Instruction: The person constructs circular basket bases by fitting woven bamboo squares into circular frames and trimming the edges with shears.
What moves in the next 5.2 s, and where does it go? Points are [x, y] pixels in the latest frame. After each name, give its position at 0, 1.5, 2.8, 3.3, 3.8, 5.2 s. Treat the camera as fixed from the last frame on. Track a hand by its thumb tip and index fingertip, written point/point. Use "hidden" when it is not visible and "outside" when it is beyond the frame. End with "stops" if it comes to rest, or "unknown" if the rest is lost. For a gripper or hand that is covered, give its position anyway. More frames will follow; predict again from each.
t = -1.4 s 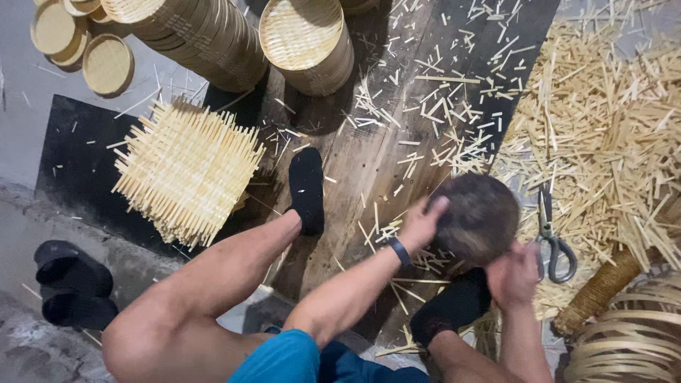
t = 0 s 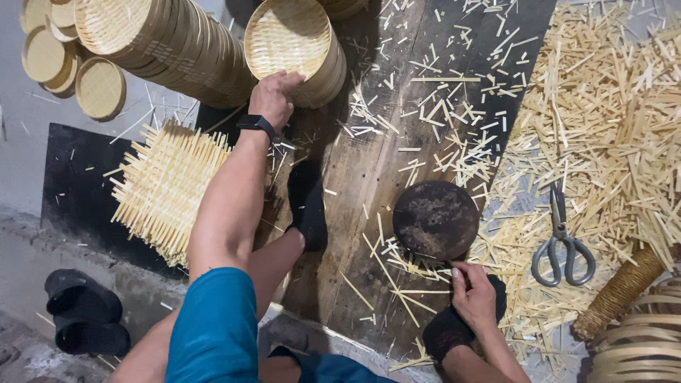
woven bamboo mat: [170, 189] [444, 226] [448, 231] [456, 237] [445, 233] [445, 233]
bamboo hoop: hidden hidden hidden outside [599, 345] [455, 350]
left hand: [282, 102]/[301, 79] [418, 255]/[415, 242] [413, 272]/[444, 244] [433, 263]/[450, 225] [516, 275]/[525, 262] [445, 198]/[443, 253]
right hand: [455, 272]/[456, 264] [478, 247]/[480, 241] [670, 378]/outside outside outside [451, 267]/[454, 260]

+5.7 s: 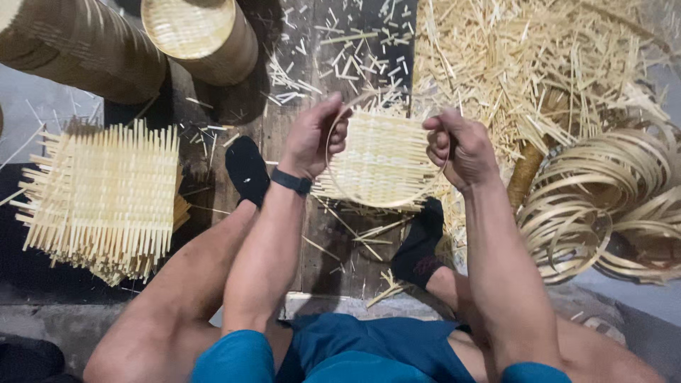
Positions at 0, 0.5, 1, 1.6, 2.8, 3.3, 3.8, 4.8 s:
woven bamboo mat: [380, 157] [380, 157] [380, 157] [380, 157] [378, 142] [384, 138] [377, 154] [383, 168]
bamboo hoop: [385, 151] [374, 136] [371, 158] [367, 157] [376, 154] [375, 154] [374, 162] [355, 164]
left hand: [334, 96]/[344, 115] [320, 101]/[327, 117] [334, 152]/[330, 148] [329, 154]/[325, 150] [373, 127]/[374, 119] [372, 122]/[372, 119] [373, 121]/[369, 125] [341, 198]/[349, 182]
right hand: [457, 105]/[432, 122] [426, 126]/[416, 132] [411, 159]/[413, 153] [407, 152]/[410, 148] [347, 198]/[357, 162] [345, 185]/[348, 166] [381, 122]/[384, 124] [461, 185]/[472, 174]

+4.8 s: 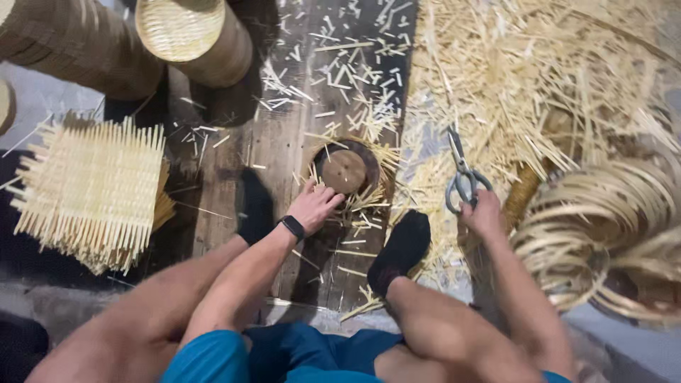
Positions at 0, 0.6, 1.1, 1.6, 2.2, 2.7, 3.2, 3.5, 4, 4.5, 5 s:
dark round wooden mold: [346, 172] [355, 166] [347, 174] [359, 180] [376, 182] [374, 177] [370, 179] [370, 183] [375, 182] [371, 178] [369, 179]
woven bamboo mat: [372, 183] [373, 180] [372, 191] [375, 202] [376, 207] [380, 159] [362, 162] [352, 164] [355, 153] [371, 145] [379, 149]
bamboo hoop: [349, 176] [355, 173] [350, 181] [358, 186] [367, 188] [363, 181] [365, 186] [365, 189] [364, 184] [360, 179] [359, 182]
grey metal shears: [464, 173] [456, 204] [403, 185] [414, 185] [418, 183] [410, 178] [416, 181] [415, 174] [407, 171] [420, 182] [413, 180]
left hand: [333, 209]/[342, 193] [375, 189]/[371, 158] [376, 184]/[347, 150] [376, 200]/[368, 155] [372, 212]/[388, 171] [376, 201]/[375, 162] [363, 212]/[382, 175] [359, 213]/[389, 184] [372, 202]/[372, 162] [366, 202]/[368, 153] [364, 203]/[371, 165]
right hand: [462, 204]/[475, 194] [446, 228]/[456, 221] [408, 199]/[423, 183] [425, 193]/[434, 186] [423, 198]/[443, 187] [423, 192]/[434, 182] [427, 198]/[432, 192] [417, 191]/[437, 178] [419, 191]/[427, 177] [425, 196]/[437, 193] [419, 193]/[428, 191]

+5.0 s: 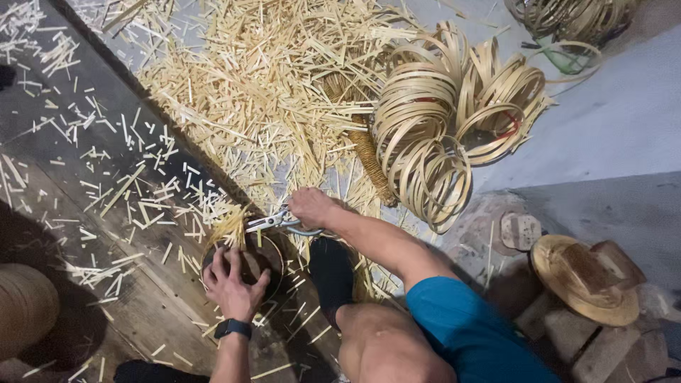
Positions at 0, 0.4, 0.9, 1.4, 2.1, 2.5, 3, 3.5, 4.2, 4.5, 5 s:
dark round wooden mold: [244, 266] [245, 263] [236, 274] [226, 283] [231, 281] [242, 278] [242, 278] [244, 275] [225, 272] [223, 281] [223, 272]
woven bamboo mat: [229, 232] [255, 234] [253, 256] hidden hidden hidden hidden hidden hidden [223, 280] [217, 263]
bamboo hoop: [247, 266] [249, 264] [243, 271] [237, 278] [241, 273] [251, 274] [248, 268] [249, 273] [231, 269] [227, 279] [224, 269]
grey metal shears: [281, 220] [292, 219] [274, 229] [268, 230] [313, 180] [312, 187] stops
left hand: [267, 277]/[239, 248] [269, 264]/[225, 242] [268, 280]/[233, 255] [263, 296]/[245, 257] [235, 269]/[209, 277] [220, 247]/[226, 261] [219, 243]/[216, 249] [225, 291]/[222, 291] [246, 300]/[250, 293] [235, 300]/[218, 291] [214, 292]/[208, 281]
right hand: [299, 219]/[304, 210] [304, 219]/[313, 212] [298, 229]/[291, 219] [286, 228]/[287, 211] [326, 203]/[334, 168] [265, 245]/[269, 238] [264, 236]/[267, 232] [280, 253]/[287, 254] [267, 267]/[275, 267] [247, 301]/[238, 235] [246, 281]/[252, 235]

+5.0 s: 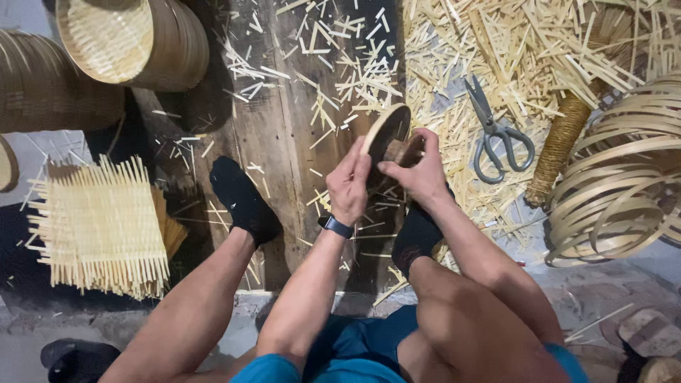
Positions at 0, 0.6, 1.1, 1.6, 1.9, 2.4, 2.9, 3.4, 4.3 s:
dark round wooden mold: [392, 149] [366, 161] [365, 161] [364, 161] [364, 161] [364, 161] [364, 161] [364, 161] hidden
woven bamboo mat: [378, 133] [305, 124] [360, 146] [355, 141] [283, 68] [121, 23] [122, 33] stops
bamboo hoop: [383, 144] [305, 124] [360, 146] [354, 142] [281, 68] [120, 23] [122, 33] stops
woven bamboo mat: [99, 223] [99, 223] [99, 223] [99, 223] [99, 223] [99, 223] [99, 223] [87, 217] [375, 155]
left hand: [360, 157]/[357, 141] [247, 131]/[268, 129] [312, 129]/[314, 121] [385, 185]/[390, 159] [286, 129]/[287, 115] [167, 77]/[162, 52] [151, 77]/[121, 51] [136, 197]/[135, 202] [335, 163]/[327, 150]
right hand: [383, 168]/[417, 132] [381, 169]/[378, 167] [430, 167]/[423, 168] [410, 178]/[413, 182] [415, 180]/[417, 181] [415, 183]/[417, 182] [416, 179]/[419, 179] [415, 174]/[418, 173] [416, 159]/[421, 154]

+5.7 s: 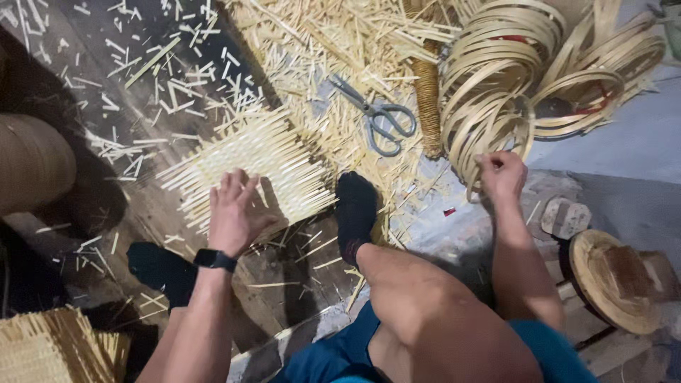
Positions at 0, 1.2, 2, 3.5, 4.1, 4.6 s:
woven bamboo mat: [251, 176] [206, 202] [206, 202] [206, 202] [206, 202] [190, 161]
bamboo hoop: [500, 144] [290, 225] [260, 208] [251, 171] [252, 175] [249, 169]
left hand: [272, 219]/[259, 175] [216, 141]/[248, 188] [189, 165]/[201, 181] [217, 189]/[209, 187] [215, 193]/[209, 190] [220, 148]/[220, 142]
right hand: [479, 154]/[490, 154] [251, 193]/[243, 185] [257, 135]/[272, 152] [284, 148]/[285, 142] [275, 155]/[279, 143] [256, 221]/[234, 201]

